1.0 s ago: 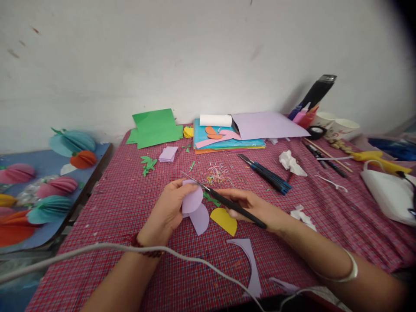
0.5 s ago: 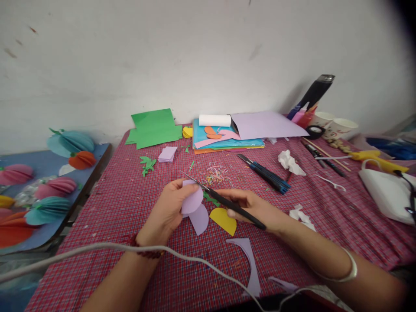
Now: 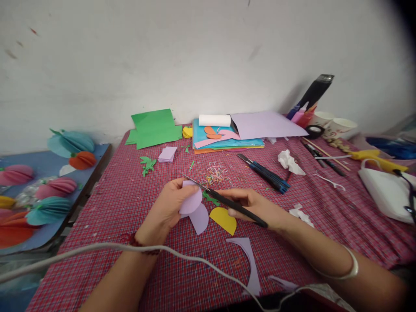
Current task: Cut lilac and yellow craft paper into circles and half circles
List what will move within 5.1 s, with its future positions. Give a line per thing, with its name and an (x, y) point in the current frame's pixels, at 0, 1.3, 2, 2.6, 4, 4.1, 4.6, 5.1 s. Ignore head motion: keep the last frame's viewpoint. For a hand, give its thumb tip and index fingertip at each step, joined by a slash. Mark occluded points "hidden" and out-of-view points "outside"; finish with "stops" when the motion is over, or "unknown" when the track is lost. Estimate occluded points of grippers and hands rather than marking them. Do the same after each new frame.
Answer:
black-handled scissors: (225, 200) (229, 198) (228, 200) (228, 199) (238, 173) stops
lilac paper half circle: (191, 198) (191, 195) (189, 196) (187, 198) (211, 188) (212, 190) (209, 193) (210, 194)
left hand: (202, 188)/(195, 189) (199, 183)/(197, 190) (198, 186)/(194, 191) (197, 188)/(194, 192) (213, 193)/(209, 189) (216, 195)/(211, 191) stops
right hand: (226, 217)/(210, 194) (232, 214)/(214, 193) (231, 214)/(213, 194) (232, 215)/(215, 195) (231, 181)/(224, 183) (226, 186)/(218, 191) (222, 199)/(216, 196) (222, 204)/(216, 198)

